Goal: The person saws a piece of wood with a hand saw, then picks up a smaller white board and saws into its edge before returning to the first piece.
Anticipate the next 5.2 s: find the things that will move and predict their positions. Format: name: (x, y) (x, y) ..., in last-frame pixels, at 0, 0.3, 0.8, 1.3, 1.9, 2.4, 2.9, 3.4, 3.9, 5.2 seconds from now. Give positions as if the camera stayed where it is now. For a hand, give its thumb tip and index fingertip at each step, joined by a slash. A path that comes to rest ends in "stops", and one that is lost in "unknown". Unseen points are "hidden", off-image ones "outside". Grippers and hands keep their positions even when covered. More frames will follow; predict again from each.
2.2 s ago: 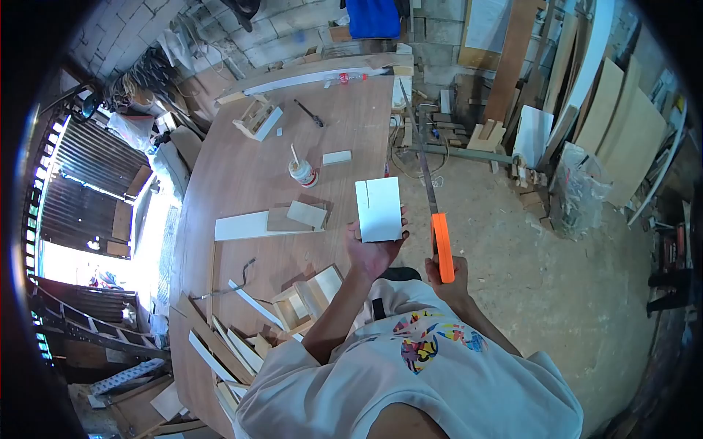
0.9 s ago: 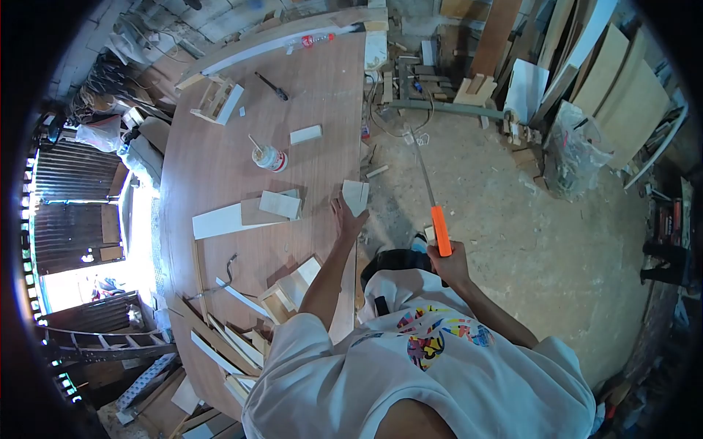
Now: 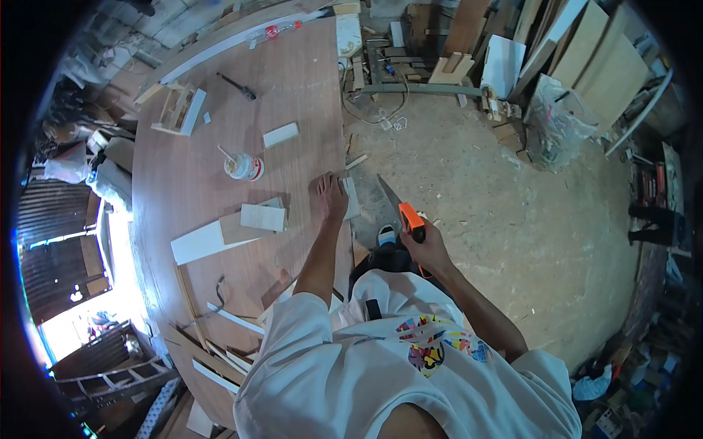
hand saw with orange handle: (402, 209) (395, 200) (368, 201) (368, 194) (366, 187) (355, 131) (351, 134) (346, 139) (355, 149) (354, 166)
right hand: (403, 234)/(409, 235) (388, 247)/(395, 233) (371, 263)/(375, 255) (369, 256)/(374, 245) (366, 253)/(372, 244) (337, 152)/(345, 146) (341, 153)/(344, 148) (337, 156)/(337, 156) (346, 163)/(349, 159) (346, 195)/(352, 196)

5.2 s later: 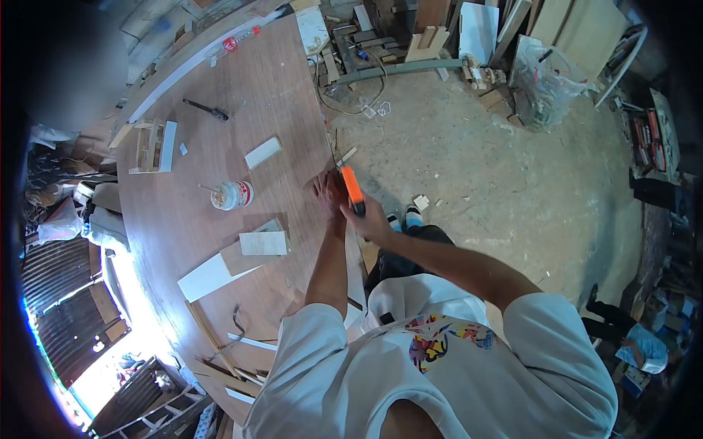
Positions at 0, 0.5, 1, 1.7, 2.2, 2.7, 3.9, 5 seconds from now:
hand saw with orange handle: (347, 176) (350, 190) (350, 186) (401, 199) (375, 201) (367, 207) (355, 202) (361, 203)
right hand: (345, 208)/(352, 208) (350, 232)/(357, 235) (349, 230)/(359, 233) (392, 246)/(399, 237) (391, 257)/(393, 244) (376, 264)/(382, 253) (360, 256)/(369, 244) (367, 256)/(374, 245)

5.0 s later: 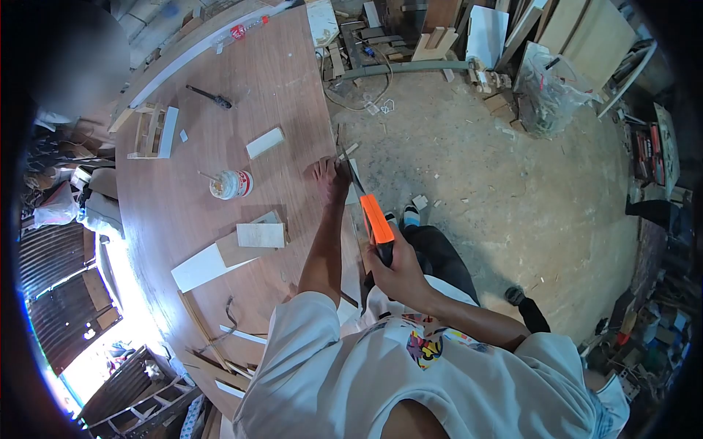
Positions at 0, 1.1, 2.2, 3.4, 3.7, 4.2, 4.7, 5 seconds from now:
hand saw with orange handle: (366, 198) (364, 214) (361, 187) (363, 174) (352, 175) (359, 193) (353, 183) (352, 180)
small white board with saw cut: (351, 184) (353, 178) (353, 176) (352, 191) (348, 187) (349, 181) (348, 171) (348, 171)
right hand: (369, 252)/(377, 241) (367, 269)/(368, 262) (362, 235)/(367, 226) (367, 183)/(373, 181) (350, 209)/(357, 207) (364, 243)/(366, 237) (356, 229)/(359, 225) (354, 226)/(357, 219)

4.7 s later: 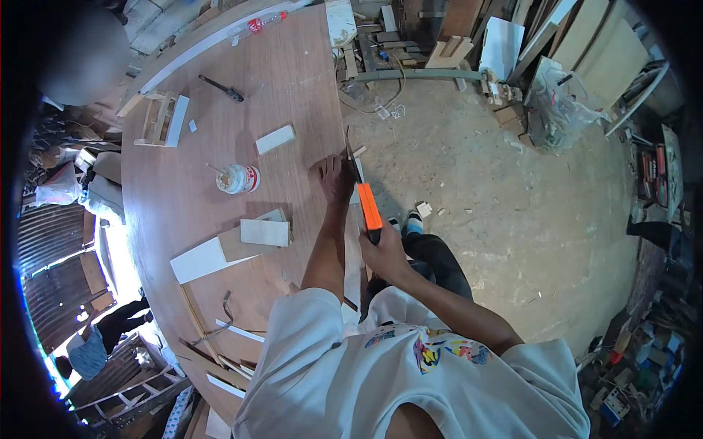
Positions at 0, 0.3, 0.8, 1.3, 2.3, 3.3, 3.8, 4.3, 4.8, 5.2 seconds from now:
hand saw with orange handle: (364, 187) (363, 184) (359, 189) (366, 205) (357, 177) (364, 203) (366, 202) (365, 172) stops
right hand: (363, 234)/(367, 230) (362, 230)/(365, 223) (358, 237)/(362, 229) (366, 252)/(369, 247) (355, 220)/(363, 220) (361, 251)/(369, 251) (360, 256)/(366, 252) (357, 213)/(366, 213) (362, 216)/(368, 215) (362, 218)/(369, 217)

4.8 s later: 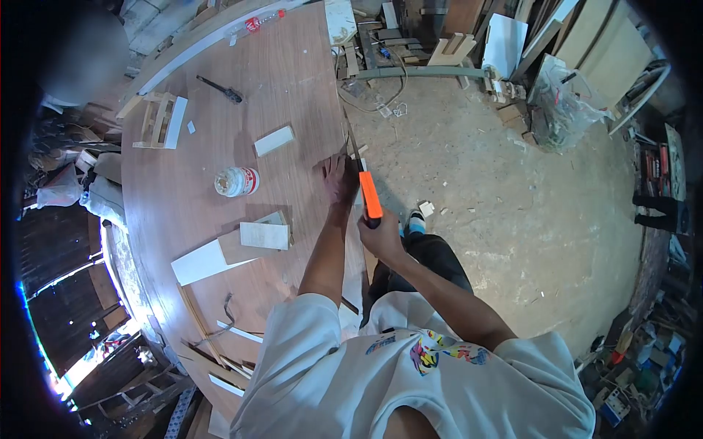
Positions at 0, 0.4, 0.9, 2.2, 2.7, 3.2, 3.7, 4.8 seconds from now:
hand saw with orange handle: (364, 173) (365, 175) (361, 171) (362, 180) (369, 199) (373, 213) (382, 200) (373, 171)
small white board with saw cut: (361, 168) (361, 169) (360, 165) (361, 171) (361, 180) (362, 182) (363, 187) (363, 193)
right hand: (362, 220)/(368, 219) (362, 222)/(370, 221) (359, 219)/(365, 220) (359, 230)/(365, 229) (367, 253)/(373, 254) (368, 271)/(376, 270) (379, 252)/(385, 249) (371, 207)/(373, 199)

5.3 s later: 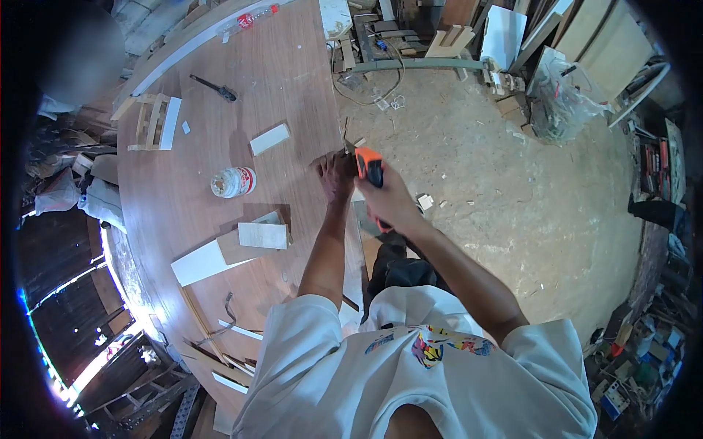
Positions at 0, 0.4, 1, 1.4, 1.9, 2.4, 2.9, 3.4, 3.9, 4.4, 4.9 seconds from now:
hand saw with orange handle: (365, 161) (355, 136) (348, 151) (360, 158) (360, 157) (356, 154) (349, 138) (355, 165) (338, 168) (411, 178) (423, 201)
small white board with saw cut: (357, 192) (359, 192) (356, 192) (355, 191) (359, 187) (355, 195) (359, 189) (356, 162) (355, 172) (352, 174) (351, 166)
right hand: (361, 180)/(366, 178) (341, 151)/(346, 148) (341, 165)/(340, 169) (353, 176)/(354, 171) (354, 172)/(355, 170) (351, 166)/(352, 161) (341, 149)/(343, 148) (353, 217)/(359, 216) (356, 235)/(356, 231) (402, 235)/(409, 237) (418, 269)/(423, 251)

